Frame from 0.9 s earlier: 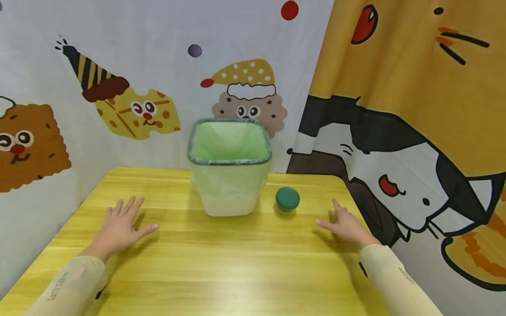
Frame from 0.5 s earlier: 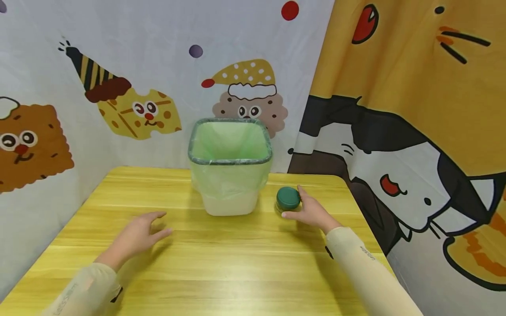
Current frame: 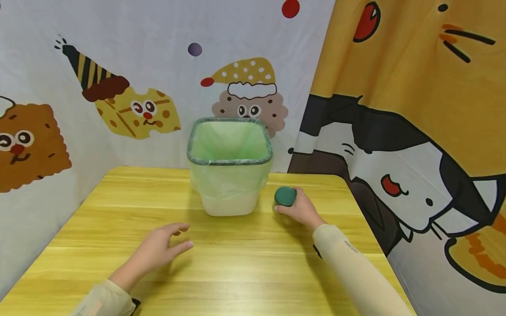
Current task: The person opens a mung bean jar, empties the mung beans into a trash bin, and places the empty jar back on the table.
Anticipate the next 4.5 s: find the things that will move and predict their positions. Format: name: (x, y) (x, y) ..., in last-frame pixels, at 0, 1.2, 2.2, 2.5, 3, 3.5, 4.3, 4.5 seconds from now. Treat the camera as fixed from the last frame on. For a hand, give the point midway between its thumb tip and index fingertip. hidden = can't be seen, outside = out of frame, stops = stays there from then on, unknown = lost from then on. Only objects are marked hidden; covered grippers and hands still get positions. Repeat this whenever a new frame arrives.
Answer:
small clear jar: (285, 205) (279, 228) (264, 253) (262, 256) (268, 247) (271, 258) (270, 255) (271, 260)
round dark green jar lid: (285, 196) (281, 214) (262, 240) (260, 243) (264, 234) (262, 243) stops
left hand: (191, 235) (235, 233) (275, 245) (273, 247) (269, 236) (268, 246) stops
right hand: (287, 197) (272, 225) (255, 256) (252, 256) (258, 245) (263, 255) (266, 255) (268, 254)

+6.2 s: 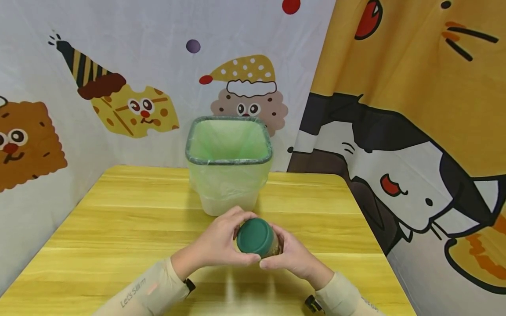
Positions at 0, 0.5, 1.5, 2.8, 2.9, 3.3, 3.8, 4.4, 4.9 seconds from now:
small clear jar: (266, 246) (267, 250) (266, 253) (268, 254) (269, 253) (268, 241) (265, 245) (269, 239) (294, 232)
round dark green jar lid: (255, 238) (257, 241) (256, 242) (256, 241) (257, 242) (255, 234) (253, 231) (236, 225) (203, 229)
left hand: (260, 240) (263, 243) (263, 244) (263, 243) (264, 243) (263, 236) (259, 232) (242, 224) (210, 227)
right hand: (258, 244) (259, 250) (266, 244) (266, 245) (266, 246) (264, 240) (256, 246) (266, 242) (290, 232)

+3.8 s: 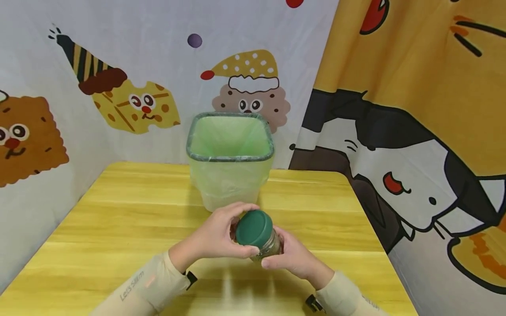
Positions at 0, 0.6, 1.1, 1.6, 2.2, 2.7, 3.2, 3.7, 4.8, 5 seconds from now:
small clear jar: (266, 243) (270, 237) (295, 230) (312, 226) stops
round dark green jar lid: (254, 229) (237, 223) (204, 226) (190, 227) (184, 230) (182, 231) (180, 231) (178, 231) (155, 213) (151, 216)
left hand: (260, 230) (243, 221) (211, 224) (196, 225) (188, 229) (184, 230) (183, 230) (180, 230) (157, 212) (165, 216)
right hand: (257, 244) (267, 239) (292, 230) (308, 224) stops

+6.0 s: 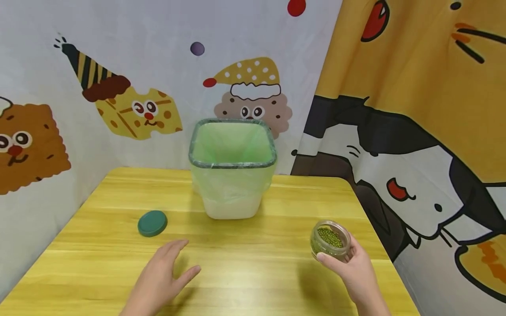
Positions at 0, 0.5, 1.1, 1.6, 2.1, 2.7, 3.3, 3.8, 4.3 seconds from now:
small clear jar: (330, 241) (341, 228) (329, 169) (312, 134) (285, 118) (267, 118) (261, 116) stops
left hand: (194, 256) (194, 260) (187, 249) (200, 230) (220, 181) (224, 164) stops
right hand: (327, 239) (337, 226) (322, 171) (307, 137) (284, 122) (267, 118) (262, 117) stops

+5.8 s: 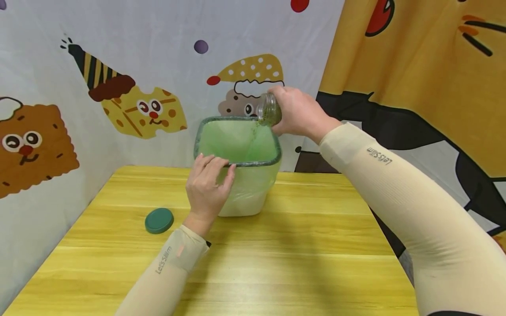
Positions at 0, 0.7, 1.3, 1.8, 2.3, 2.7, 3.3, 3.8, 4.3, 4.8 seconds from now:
small clear jar: (270, 109) (269, 107) (267, 106) (266, 104) (265, 102) (266, 103) (265, 104) (264, 104) (259, 105) (258, 104)
right hand: (272, 110) (270, 107) (269, 104) (268, 104) (268, 101) (267, 102) (267, 103) (266, 102) (260, 103) (260, 102)

